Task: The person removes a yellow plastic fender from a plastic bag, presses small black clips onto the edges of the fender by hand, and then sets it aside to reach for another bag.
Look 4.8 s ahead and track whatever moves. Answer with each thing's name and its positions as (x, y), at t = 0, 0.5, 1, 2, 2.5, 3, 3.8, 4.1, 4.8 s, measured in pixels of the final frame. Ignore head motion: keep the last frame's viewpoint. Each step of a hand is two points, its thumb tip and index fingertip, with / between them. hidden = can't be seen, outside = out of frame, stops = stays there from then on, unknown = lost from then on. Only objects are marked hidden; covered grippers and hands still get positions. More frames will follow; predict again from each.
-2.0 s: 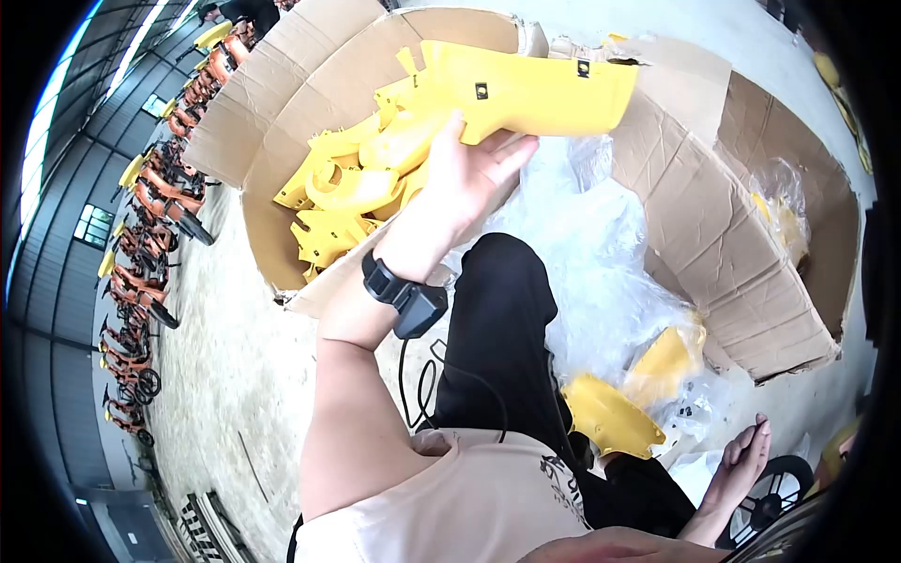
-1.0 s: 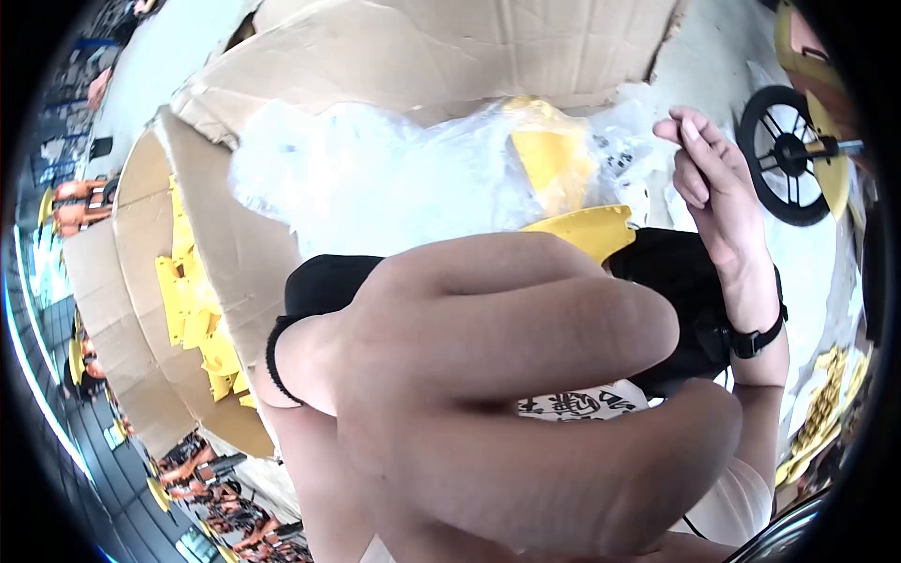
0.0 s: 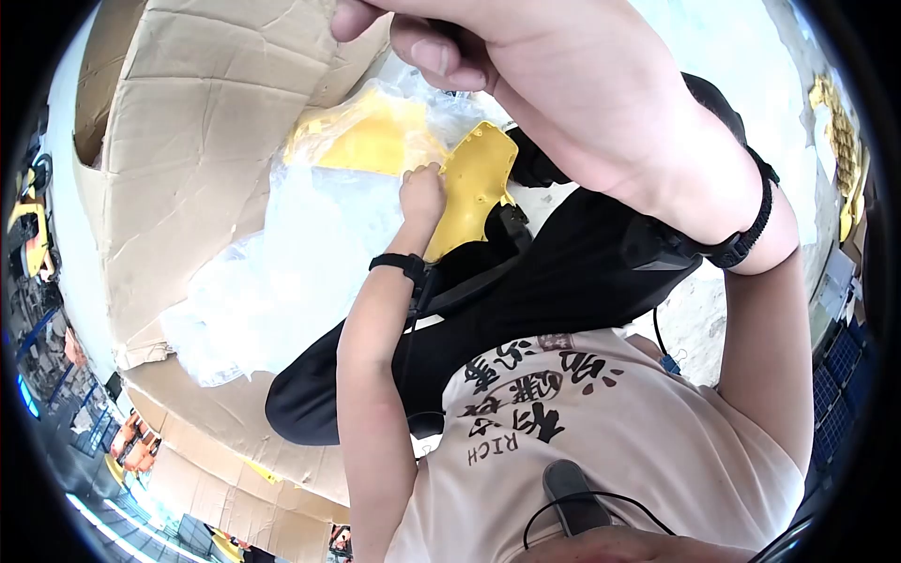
yellow plastic fender: (472, 183) (440, 246) (351, 242) (260, 277) (317, 265) (330, 259) (334, 260) (336, 258) (327, 261)
small black clip: hidden hidden hidden (314, 156) (316, 238) (318, 227) (320, 229) (316, 233) (298, 207)
left hand: (444, 177)/(437, 173) (384, 214)/(391, 200) (174, 346)/(137, 322) (240, 330)/(210, 253) (332, 294)/(257, 220) (353, 290)/(270, 218) (366, 286)/(270, 216) (370, 276)/(263, 222) (327, 262)/(274, 223)
right hand: outside (425, 200)/(429, 152) (425, 145)/(438, 135) (307, 162)/(286, 133) (317, 238)/(311, 229) (325, 231)/(313, 210) (327, 225)/(315, 208) (328, 226)/(320, 212) (350, 194)/(325, 168)

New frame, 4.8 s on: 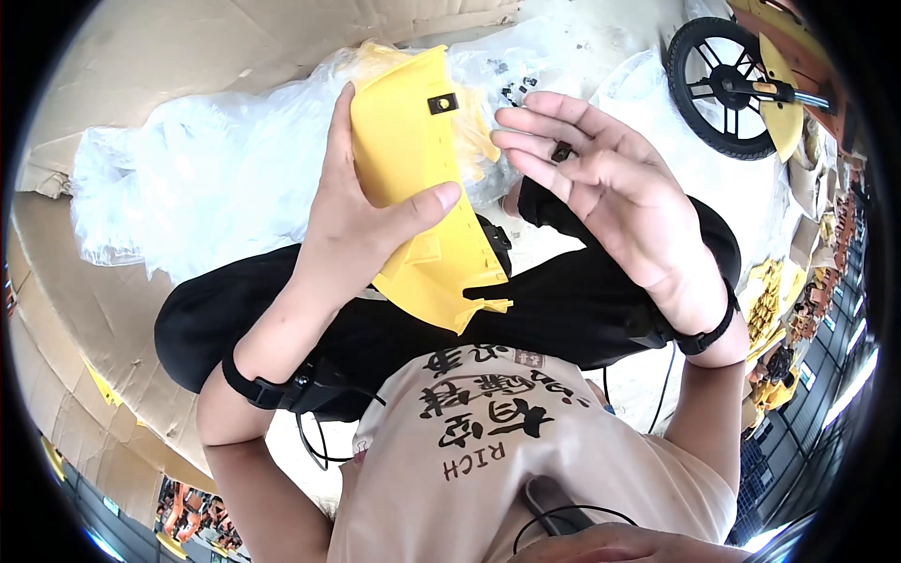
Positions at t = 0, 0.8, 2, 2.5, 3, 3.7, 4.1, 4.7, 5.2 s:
yellow plastic fender: (420, 183) (407, 196) (410, 172) (418, 174) (403, 175) (454, 148) (387, 148) (372, 149) (380, 145)
small black clip: (443, 103) (406, 68) (475, 108) (489, 117) (466, 99) (602, 58) (486, 6) (469, 10) (473, 16)
small black clip: (562, 151) hidden (465, 253) (454, 258) (446, 253) (515, 142) (391, 69) (386, 83) (407, 79)
left hand: (462, 189)/(357, 94) (432, 152)/(366, 85) (479, 191)/(347, 74) (500, 188)/(355, 74) (472, 178)/(372, 74) (439, 209)/(397, 106) (334, 172)/(340, 144) (329, 176)/(321, 138) (347, 164)/(331, 132)
right hand: (573, 154)/(533, 101) (556, 192)/(519, 174) (485, 244)/(473, 209) (470, 245)/(465, 153) (468, 239)/(444, 225) (597, 145)/(555, 140) (557, 98)/(549, 97) (507, 98)/(507, 88) (495, 101)/(495, 95)

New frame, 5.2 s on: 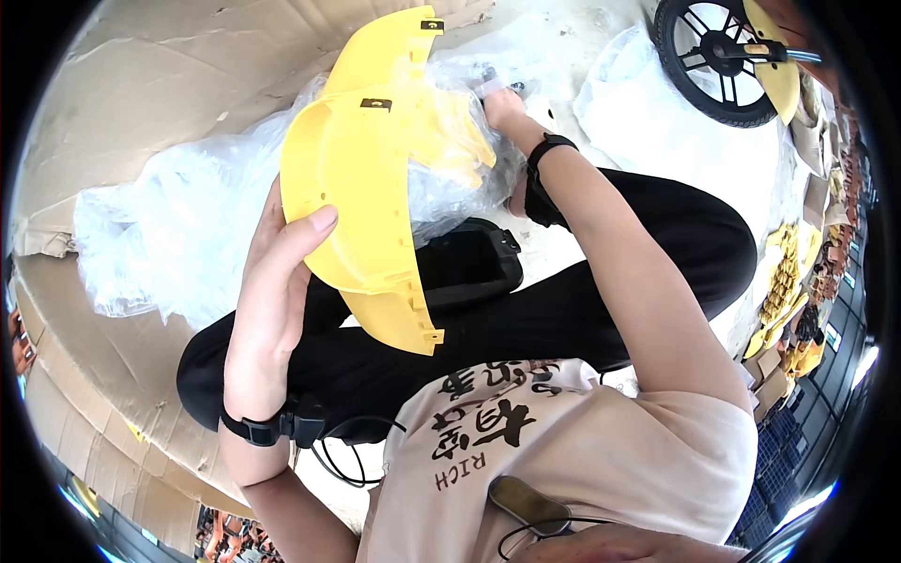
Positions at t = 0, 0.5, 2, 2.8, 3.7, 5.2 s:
yellow plastic fender: (359, 176) (362, 174) (358, 182) (346, 213) (389, 236) (373, 214)
small black clip: (432, 24) (435, 26) (436, 26) (366, 32) hidden hidden
small black clip: (376, 103) (387, 102) (401, 93) hidden (358, 99) (286, 108)
left hand: (324, 205)/(312, 167) (332, 205)/(312, 158) (335, 206)/(312, 150) (299, 223)/(316, 157) (323, 265)/(387, 215) (321, 223)/(380, 196)
right hand: (485, 102)/(484, 95) (476, 102)/(470, 91) (504, 55)/(490, 57) (503, 115)/(497, 124) (452, 153)/(409, 188) (448, 220)/(428, 206)

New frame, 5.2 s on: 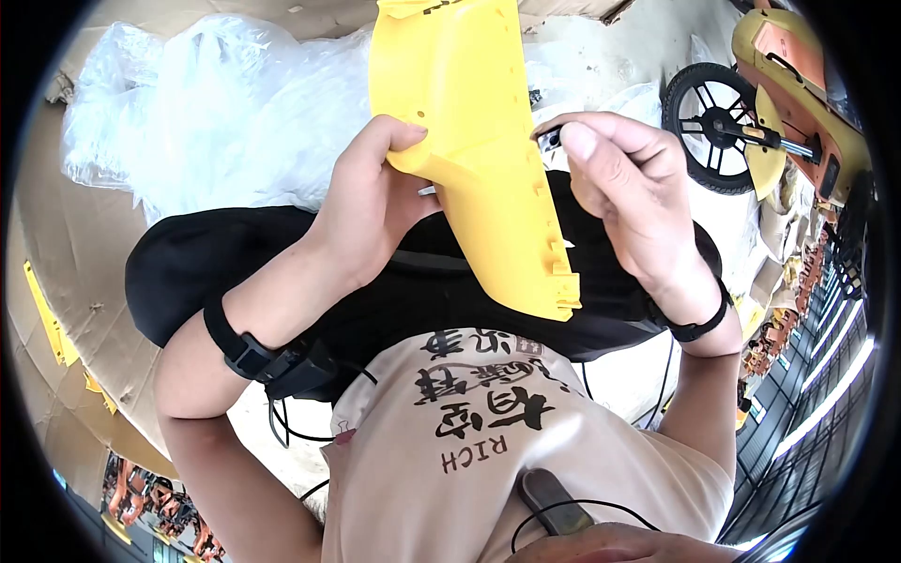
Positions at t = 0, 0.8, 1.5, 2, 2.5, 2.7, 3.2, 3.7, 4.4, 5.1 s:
yellow plastic fender: (465, 127) (473, 142) (480, 148) (472, 156) (455, 144) (454, 142) (434, 119) (429, 126) (424, 133) (425, 135)
small black clip: (438, 7) (459, 33) (470, 48) (463, 55) (442, 41) (442, 39) hidden hidden hidden hidden
small black clip: (549, 138) (505, 188) (485, 182) (476, 190) (458, 181) (457, 180) (430, 126) (419, 139) stops
small black clip: hidden hidden hidden hidden hidden hidden (545, 165) (524, 228) (508, 237) (504, 239)
left hand: (418, 114)/(469, 118) (418, 127)/(457, 134) (428, 133)/(466, 153) (422, 135)/(456, 149) (409, 123)/(441, 135) (406, 123)/(437, 134) (381, 100)/(411, 114) (370, 103)/(394, 112) stops
right hand: (576, 135)/(544, 127) (507, 195)/(506, 186) (518, 183)/(488, 179) (500, 184)/(477, 187) (569, 115)/(504, 115) (563, 126)/(513, 122) (565, 165)/(524, 150) (535, 232)/(515, 223) (517, 243)/(517, 247) (513, 238)/(512, 245)

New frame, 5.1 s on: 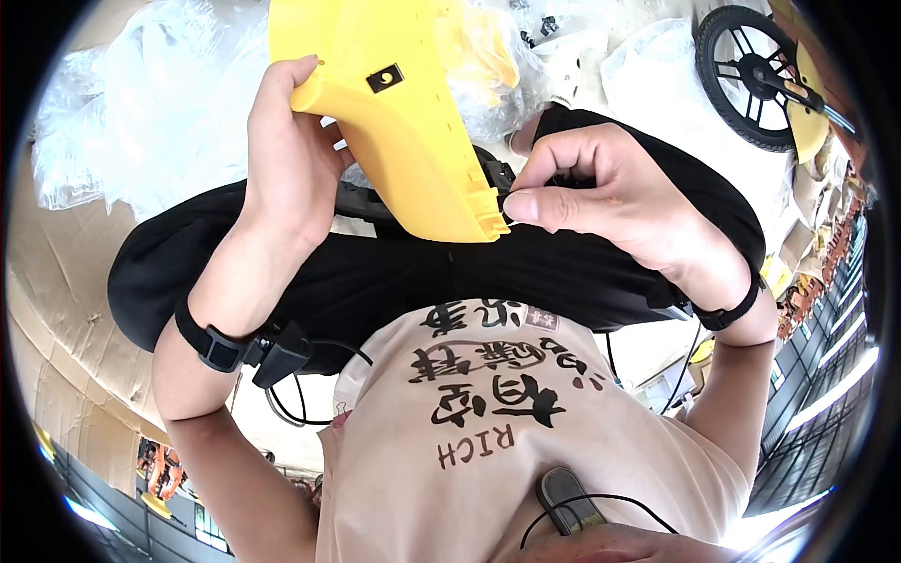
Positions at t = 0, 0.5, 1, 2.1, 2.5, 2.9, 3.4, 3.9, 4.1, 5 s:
yellow plastic fender: (383, 73) (375, 73) (369, 66) (388, 76) (434, 85) (92, 88) (66, 424) (51, 365) (51, 365) hidden
small black clip: (384, 79) (376, 85) (370, 74) (368, 104) (427, 97) hidden hidden hidden hidden hidden
small black clip: (504, 204) (486, 205) hidden (442, 240) (507, 241) (148, 411) hidden hidden hidden hidden
left hand: (306, 52)/(357, 52) (303, 55)/(345, 49) (303, 41)/(346, 34) (298, 56)/(357, 47) (312, 65)/(374, 60) unknown
right hand: (514, 205)/(517, 210) (495, 209)/(504, 213) (471, 196)/(491, 207) (458, 240)/(456, 230) (559, 166)/(543, 185) (755, 10)/(722, 23) outside (656, 48)/(548, 18) (713, 94)/(659, 110) (716, 66)/(673, 54)

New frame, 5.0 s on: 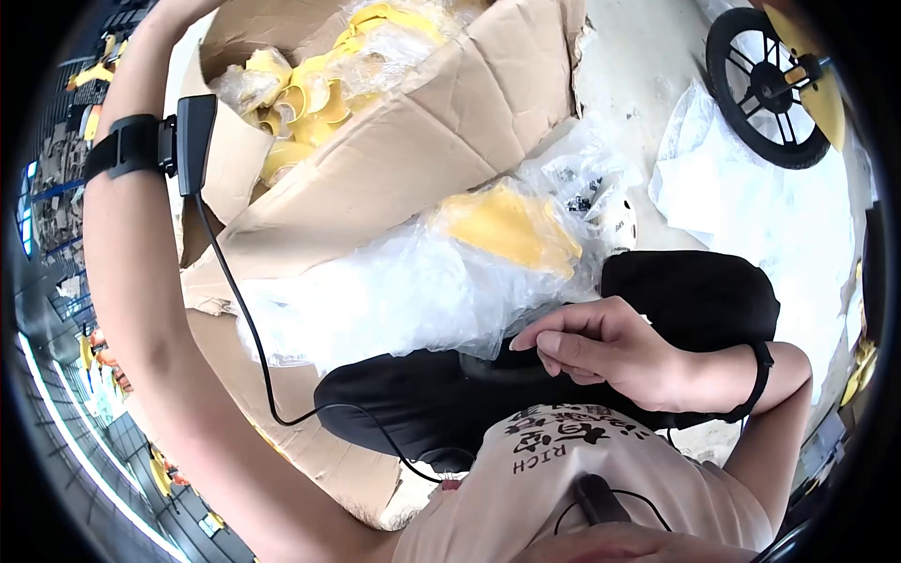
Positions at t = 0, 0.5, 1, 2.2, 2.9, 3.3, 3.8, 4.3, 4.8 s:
yellow plastic fender: (510, 229) (510, 229) (510, 229) (517, 311) (546, 362) (534, 344) hidden hidden hidden
clear plastic bag: (504, 232) (504, 232) (526, 235) (423, 309) (305, 389) (319, 365) (378, 341) (441, 366) (572, 279)
left hand: outside (558, 265)/(555, 246) (564, 264)/(562, 246) (343, 444)/(320, 423) (167, 528)/(149, 467) (194, 457)/(127, 426) (121, 508)/(97, 438) (196, 548)/(223, 534) (468, 271)/(468, 252)
right hand: (546, 337)/(521, 346) (559, 368)/(545, 384) (574, 398)/(564, 411) (563, 437)/(557, 440) (556, 429)/(546, 432) (566, 432)/(555, 434) (546, 413)/(550, 424) (534, 381)/(521, 322) (692, 259)/(691, 266)

